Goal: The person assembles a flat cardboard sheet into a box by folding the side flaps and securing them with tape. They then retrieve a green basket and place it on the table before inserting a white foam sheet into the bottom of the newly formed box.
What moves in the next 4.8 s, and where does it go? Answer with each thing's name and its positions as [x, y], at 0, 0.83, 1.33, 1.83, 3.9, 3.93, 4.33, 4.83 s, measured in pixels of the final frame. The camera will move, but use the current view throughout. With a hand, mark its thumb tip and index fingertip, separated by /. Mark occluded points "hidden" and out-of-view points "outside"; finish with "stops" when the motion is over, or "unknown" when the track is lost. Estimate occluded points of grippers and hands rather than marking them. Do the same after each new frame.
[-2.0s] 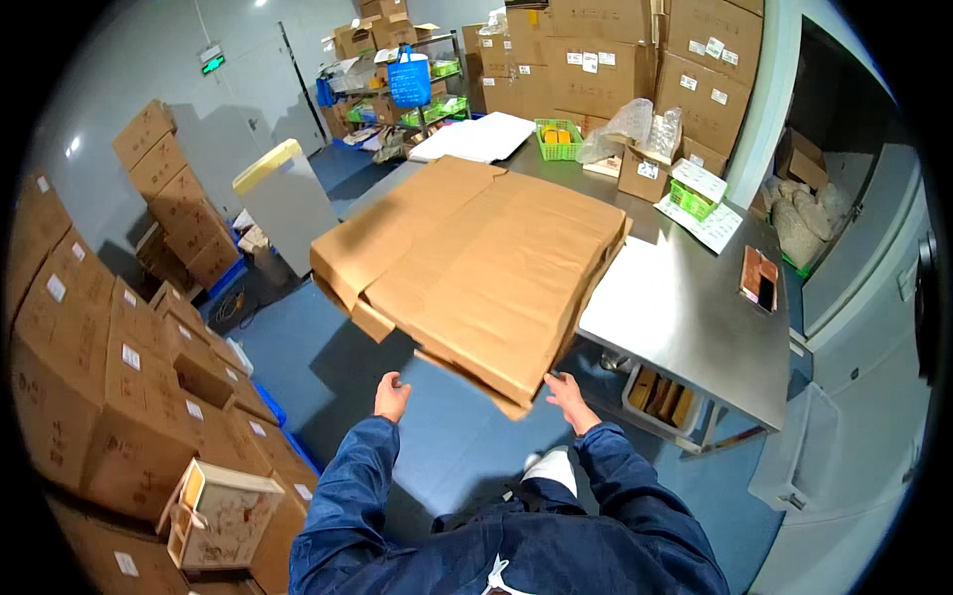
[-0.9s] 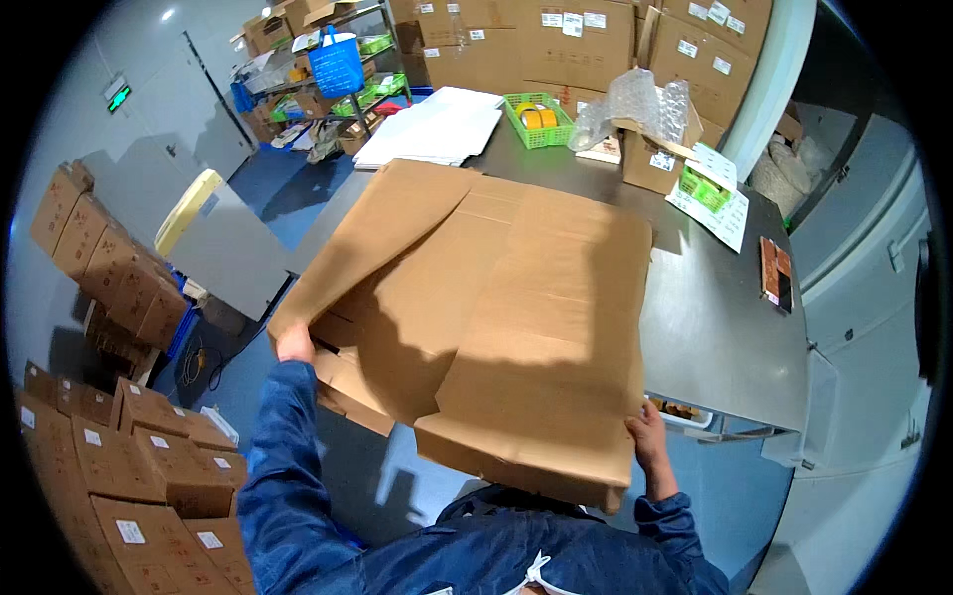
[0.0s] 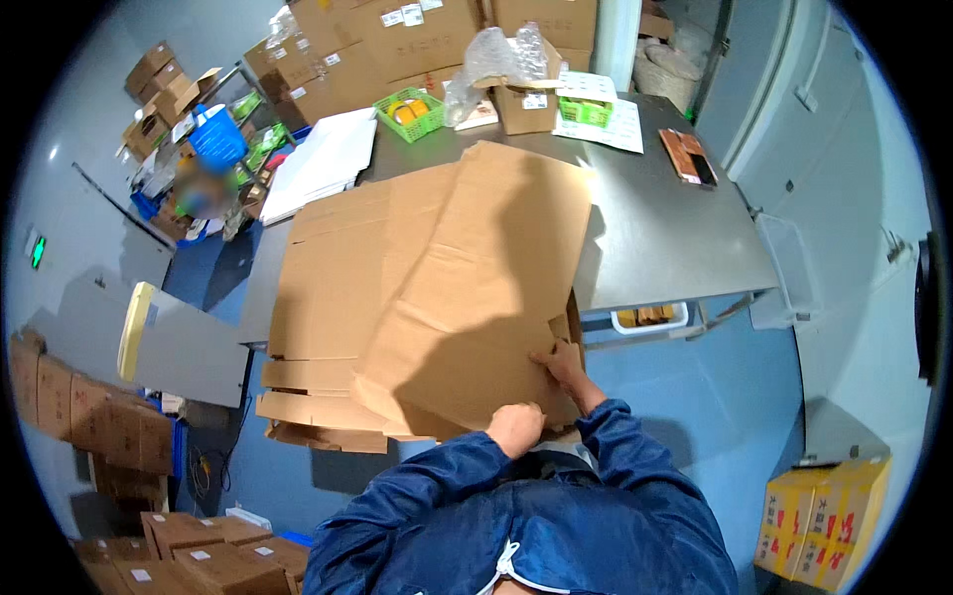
brown wrapping paper: [479, 297] [640, 300] [822, 412] [746, 401] [656, 368] stops
stack of flat cardboard box blanks: [340, 305] [340, 305] [524, 283] [530, 275] [400, 289] [401, 287] [406, 287] [389, 296]
left hand: [537, 421]/[527, 421] [431, 338]/[437, 339] [546, 334]/[543, 331] [556, 365]/[551, 356] [382, 427]/[395, 417] [381, 429]/[395, 418] [366, 437]/[382, 425] [316, 426]/[335, 408]
right hand: [537, 356]/[542, 345] [657, 369]/[663, 354] [758, 485]/[769, 481] [718, 461]/[718, 457] [604, 366]/[592, 374] [604, 364]/[592, 373] [596, 351]/[585, 362] [585, 380]/[575, 385]

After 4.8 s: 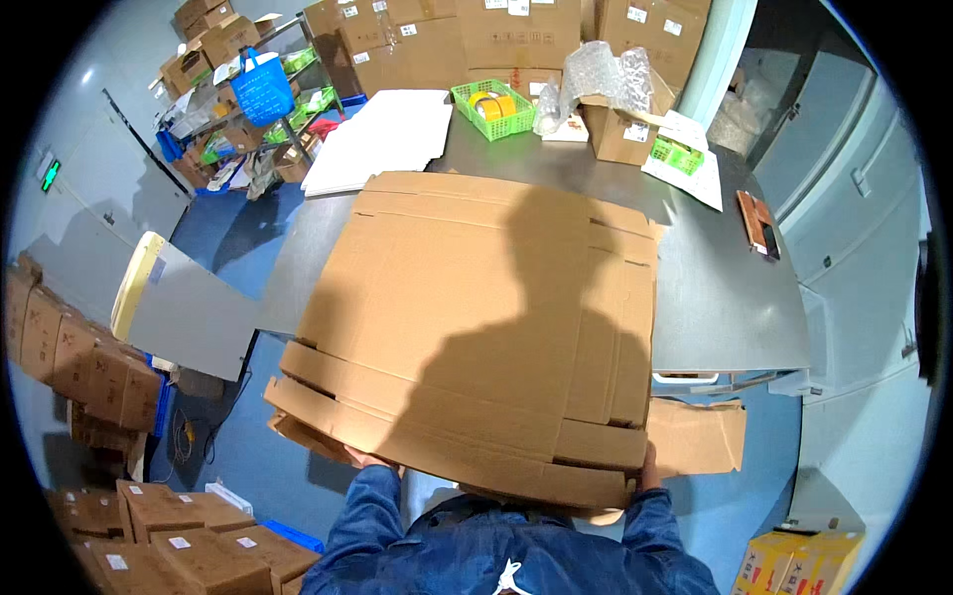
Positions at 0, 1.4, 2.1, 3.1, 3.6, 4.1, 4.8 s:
stack of flat cardboard box blanks: [479, 324] [489, 341] [493, 326] [476, 345] [514, 296] [510, 299] [518, 328]
red scissors: hidden hidden hidden [609, 221] [721, 225] stops
left hand: [340, 438]/[361, 420] [412, 491]/[431, 472] [443, 489]/[444, 473] [425, 537]/[421, 536] [439, 517]/[448, 512] [439, 510]/[445, 500] [370, 496]/[384, 487]
right hand: [647, 437]/[631, 438] [607, 460]/[598, 461] [638, 219]/[633, 218] [605, 209]/[607, 210] [622, 232]/[623, 243] [617, 230]/[608, 246] [658, 328]/[651, 333]

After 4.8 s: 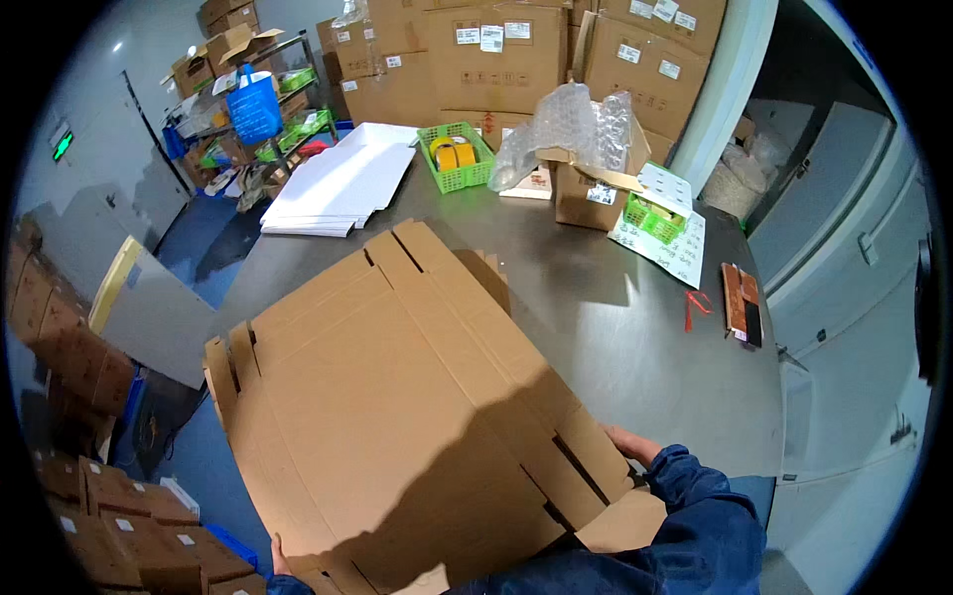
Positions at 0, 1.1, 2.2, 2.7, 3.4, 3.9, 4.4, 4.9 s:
stack of flat cardboard box blanks: [410, 416] [387, 410] [386, 386] [377, 383] hidden hidden hidden [404, 418]
small cardboard blank with window cutout: [485, 277] [485, 277] hidden hidden [498, 214] [739, 271] [724, 394] [704, 388]
right hand: [586, 424]/[581, 426] [507, 311]/[512, 312] [477, 269]/[475, 271] [463, 260]/[461, 265] [581, 197]/[578, 200] [795, 339]/[793, 341] [767, 430]/[769, 425] [558, 367]/[554, 372]

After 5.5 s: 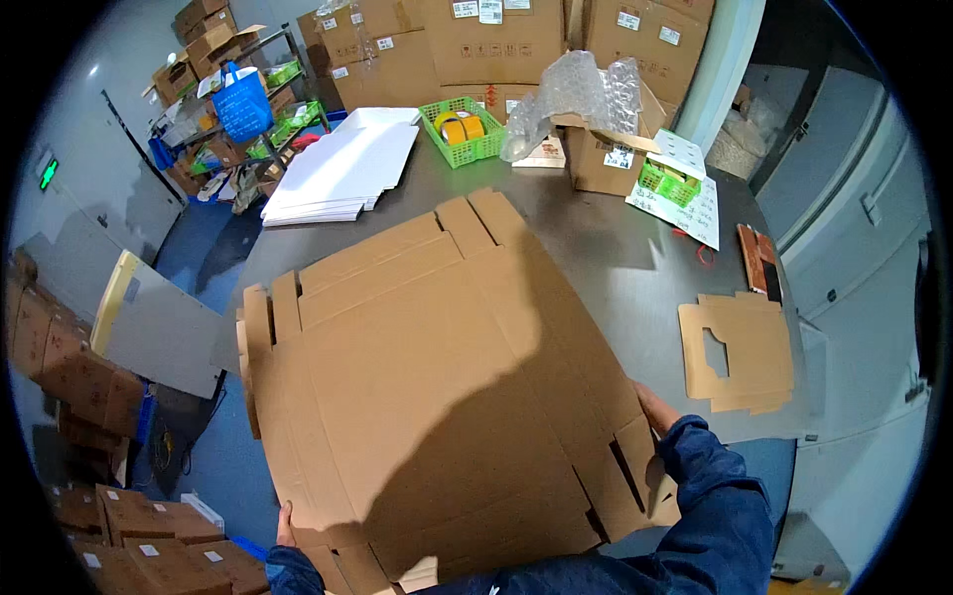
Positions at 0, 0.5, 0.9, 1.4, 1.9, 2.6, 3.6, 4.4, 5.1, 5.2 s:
stack of flat cardboard box blanks: [444, 402] [472, 385] [520, 343] [541, 322] [548, 311] [548, 311] [548, 311] [547, 310] [521, 346] [507, 351]
small cardboard blank with window cutout: [737, 353] [737, 353] [737, 353] [737, 353] [737, 335] [731, 324] [722, 291] [745, 206] stops
left hand: [288, 504]/[303, 495] [289, 433]/[308, 437] [341, 330]/[347, 326] [494, 345]/[490, 317] [503, 333]/[499, 306] [656, 345]/[658, 321] [652, 346]/[654, 325] [662, 347]/[662, 325] [571, 356]/[566, 337] [465, 368]/[449, 349]
right hand: [618, 376]/[601, 384] [645, 451]/[635, 454] [708, 424]/[703, 427] [727, 407]/[719, 410] [732, 384]/[724, 384] [756, 394]/[752, 391] [756, 340]/[751, 338] [784, 255]/[778, 257] [669, 379]/[664, 367] [671, 373]/[665, 363]

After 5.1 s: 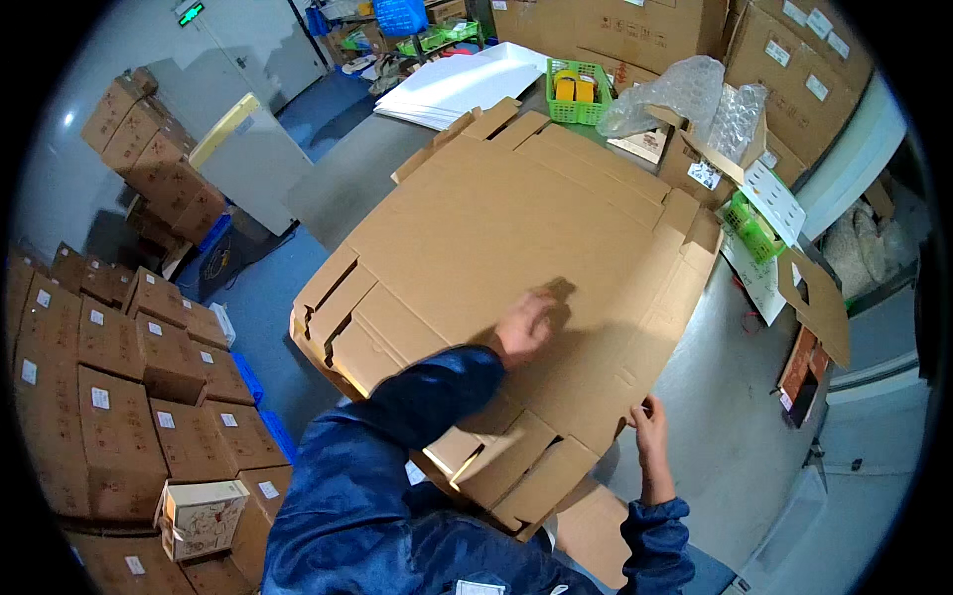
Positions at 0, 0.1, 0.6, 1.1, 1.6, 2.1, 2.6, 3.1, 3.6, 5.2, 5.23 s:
stack of flat cardboard box blanks: [514, 290] [506, 289] [526, 293] [521, 285] [529, 286] [523, 279] [517, 282] [517, 273] [513, 274] [539, 305] [534, 304]
left hand: [543, 319]/[547, 299] [454, 280]/[449, 259] [379, 236]/[371, 231] [613, 381]/[618, 366] [612, 371]/[609, 368] [661, 319]/[657, 313] [523, 221]/[530, 224] [387, 210]/[386, 211] [394, 211]/[401, 212] [431, 187]/[438, 188] [429, 186]/[437, 186]
right hand: [633, 406]/[637, 393] [638, 402]/[641, 391] [660, 400]/[661, 392] [630, 398]/[630, 388] [659, 343]/[662, 329] [662, 334]/[666, 317] [679, 344]/[686, 330] [472, 296]/[472, 283] [414, 226]/[422, 214] [479, 172]/[471, 178] [486, 174]/[476, 180]

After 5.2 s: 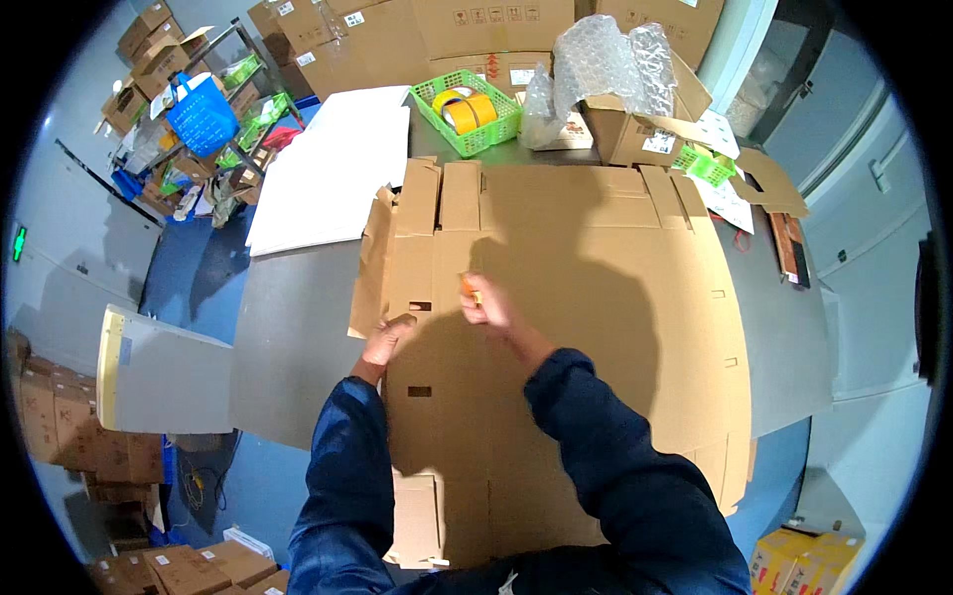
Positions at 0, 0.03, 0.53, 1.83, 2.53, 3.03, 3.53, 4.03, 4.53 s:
stack of flat cardboard box blanks: [558, 350] [553, 352] [554, 362] [554, 362] [561, 357] [553, 336] [553, 336] [543, 329] [543, 331]
left hand: [405, 324]/[410, 317] [401, 323]/[406, 316] [519, 425]/[540, 431] [579, 518]/[578, 509] [594, 525]/[589, 515] [590, 361]/[586, 357] [589, 381]/[586, 374] [593, 373]/[590, 367] [594, 365]/[589, 360]
right hand: [467, 282]/[462, 294] [480, 281]/[475, 295] [529, 466]/[522, 452] [628, 549]/[628, 530] [606, 533]/[598, 524] [692, 396]/[686, 383] [554, 180]/[557, 170] [569, 175]/[565, 164] [576, 205]/[566, 189]

